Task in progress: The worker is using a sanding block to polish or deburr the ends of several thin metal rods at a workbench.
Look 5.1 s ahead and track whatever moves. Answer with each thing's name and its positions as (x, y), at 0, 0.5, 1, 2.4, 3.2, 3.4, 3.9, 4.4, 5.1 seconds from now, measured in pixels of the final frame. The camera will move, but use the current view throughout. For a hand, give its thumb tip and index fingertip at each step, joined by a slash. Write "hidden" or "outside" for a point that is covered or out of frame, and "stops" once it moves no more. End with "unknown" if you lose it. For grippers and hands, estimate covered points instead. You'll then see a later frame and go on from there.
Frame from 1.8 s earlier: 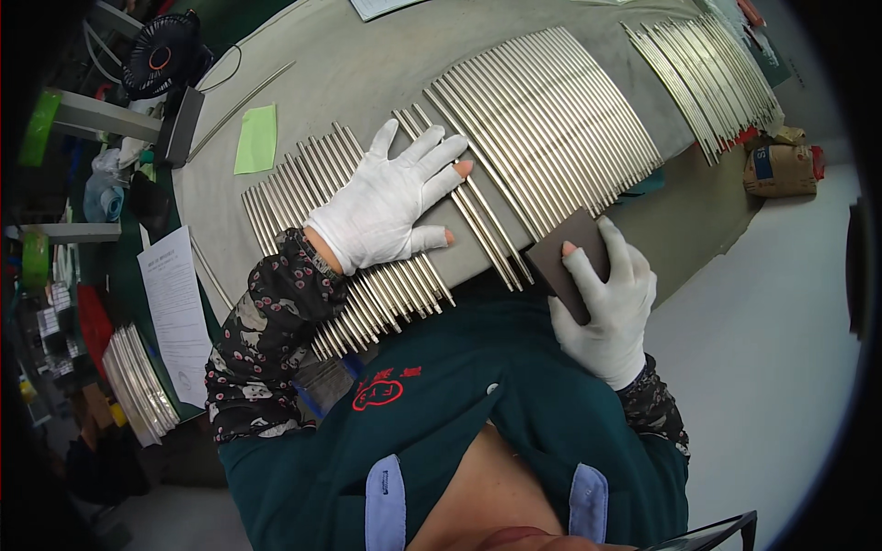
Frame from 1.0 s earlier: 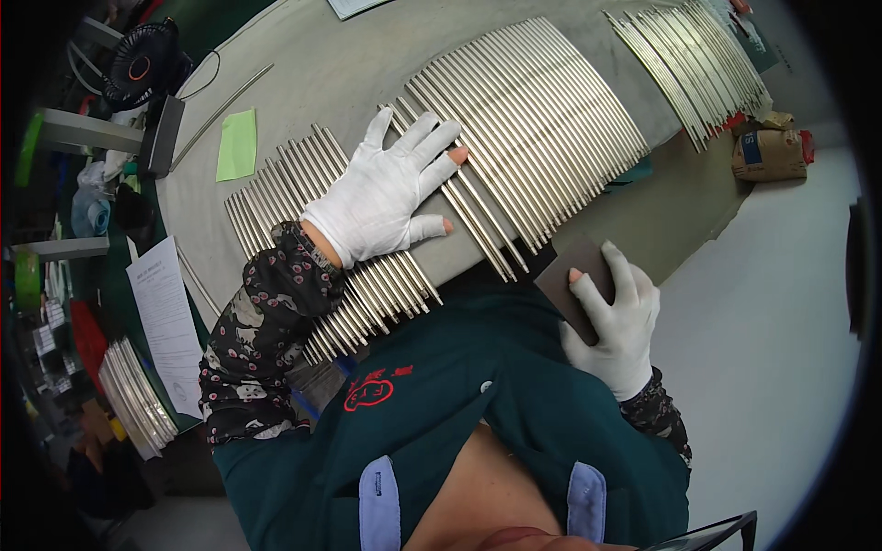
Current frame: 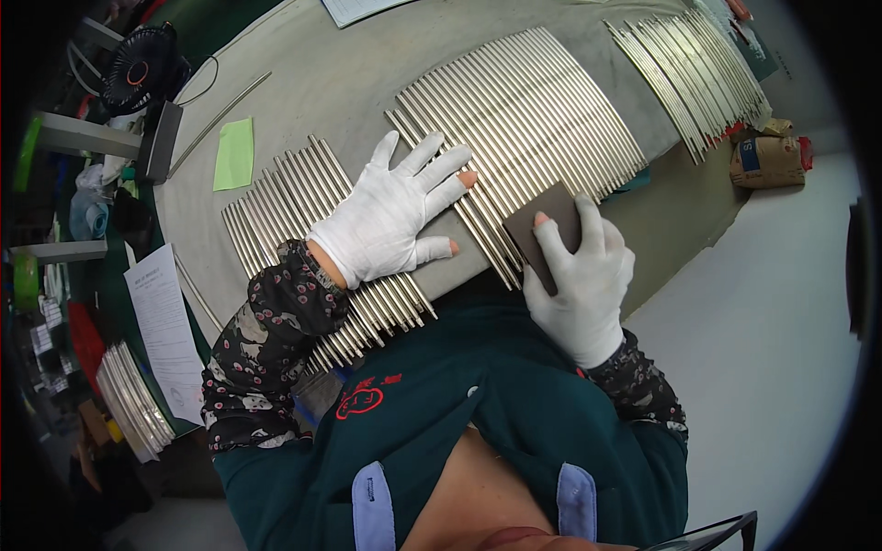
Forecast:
dark brown sanding block: (546, 234) (544, 229) (578, 266) (556, 247) (531, 273) (499, 232) (533, 273) (476, 230) (535, 281)
few thin metal rods: (459, 201) (459, 201) (453, 201) (447, 204) (441, 202) (436, 202) (440, 207) (435, 210) (428, 214)
left hand: (457, 253)/(472, 170) (451, 253)/(469, 169) (457, 255)/(476, 172) (429, 263)/(448, 185) (428, 272)/(444, 191) (427, 269)/(441, 187) (422, 271)/(436, 190) unknown
right hand: (538, 268)/(542, 219) (538, 266)/(538, 215) (568, 305)/(578, 253) (551, 281)/(552, 232) (524, 303)/(521, 260) (496, 268)/(493, 218) (533, 311)/(528, 262) (478, 268)/(472, 219) (534, 323)/(529, 274)

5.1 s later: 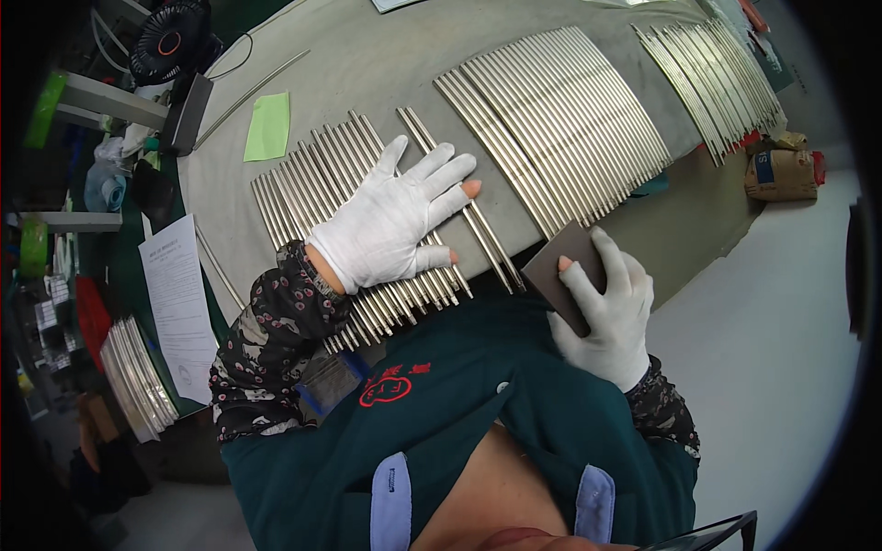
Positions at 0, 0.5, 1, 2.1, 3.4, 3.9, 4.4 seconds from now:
dark brown sanding block: (566, 273) (508, 226) (625, 230) (579, 267) (574, 270) (647, 264) (667, 250)
few thin metal rods: (464, 200) (452, 199) (464, 186) (480, 174) (478, 171) hidden hidden
large batch of metal rods: (557, 123) (557, 123) (557, 123) (557, 123) (557, 123) (555, 134) (577, 121)
left hand: (457, 262)/(475, 181) (443, 271)/(469, 185) (446, 259)/(443, 190) (456, 225)/(470, 153) (468, 207)/(478, 130) (539, 167)/(555, 113) (606, 126)/(613, 85)
right hand: (562, 316)/(563, 264) (510, 267)/(503, 216) (613, 264)/(621, 214) (574, 306)/(579, 258) (560, 309)/(574, 258) (628, 287)/(653, 247) (651, 271)/(676, 237)

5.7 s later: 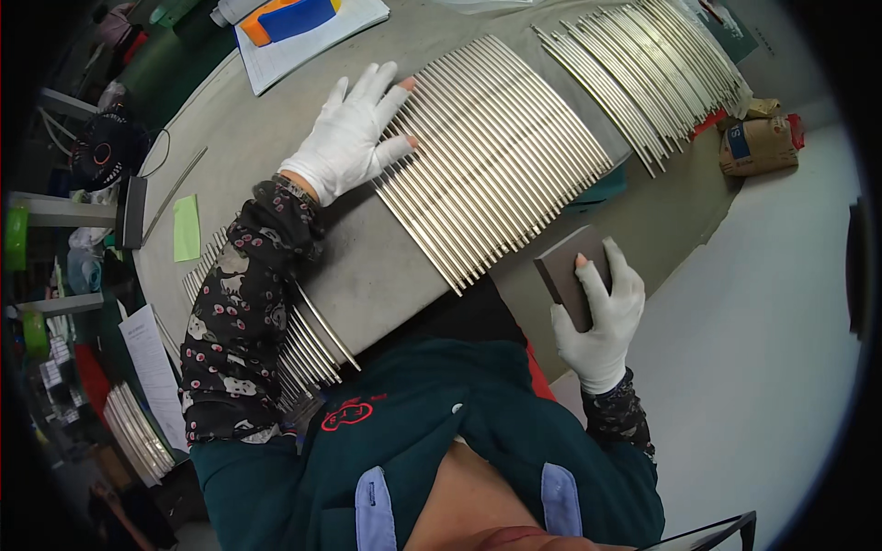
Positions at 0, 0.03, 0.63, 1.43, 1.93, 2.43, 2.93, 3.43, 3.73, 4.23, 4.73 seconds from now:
dark brown sanding block: (575, 271) (571, 272) (570, 266) (586, 285) (547, 255) (526, 279) (495, 327) (489, 323) (485, 321) (510, 318) (511, 314)
smaller batch of metal rods: (265, 314) (265, 314) (265, 314) (265, 314) (271, 312) (332, 260) (373, 226) (373, 227) (376, 224) (368, 242) (351, 257)
left hand: (420, 147)/(416, 87) (405, 138)/(396, 83) (429, 185)/(439, 120) (429, 200)/(437, 128) (288, 370)/(273, 304) (396, 271)/(396, 187) (325, 169)/(320, 119) (328, 173)/(333, 123) (341, 162)/(344, 112) (349, 217)/(353, 149) (339, 230)/(343, 163)
right hand: (564, 305)/(582, 259) (560, 308)/(576, 262) (556, 303)/(572, 255) (574, 316)/(580, 268) (547, 287)/(545, 235) (525, 313)/(523, 267) (493, 362)/(487, 318) unknown

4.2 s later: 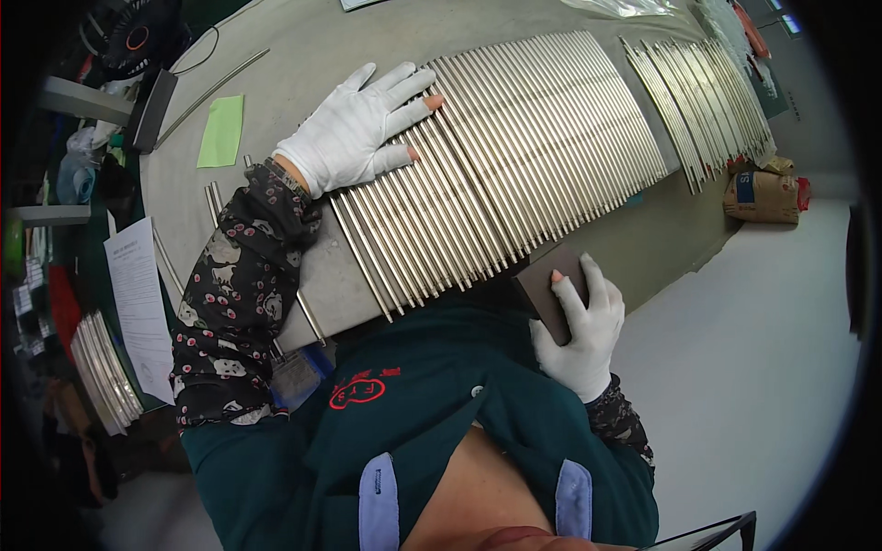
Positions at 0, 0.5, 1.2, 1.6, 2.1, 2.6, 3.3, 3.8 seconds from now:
dark brown sanding block: (555, 291) (557, 287) (551, 280) (531, 276) (522, 278) (552, 258) (554, 252) (543, 261)
smaller batch of metal rods: (426, 189) (405, 201) (421, 187) (411, 193) (430, 188) (406, 188) stops
small bunch of thin metal rods: (249, 267) (249, 267) (249, 267) (249, 267) (249, 267) (249, 267) (306, 241) (361, 208)
left hand: (416, 157)/(434, 92) (404, 168)/(422, 102) (429, 142)/(441, 80) (419, 153)/(406, 79) (440, 140)/(427, 70) (269, 224)/(255, 111) (394, 200)/(412, 72) (360, 142)/(356, 81)
right hand: (539, 327)/(554, 279) (543, 323)/(558, 279) (537, 316)/(555, 267) (518, 318)/(528, 265) (513, 320)/(520, 266) (541, 293)/(553, 241) (540, 289)/(558, 236) (531, 296)/(547, 244)

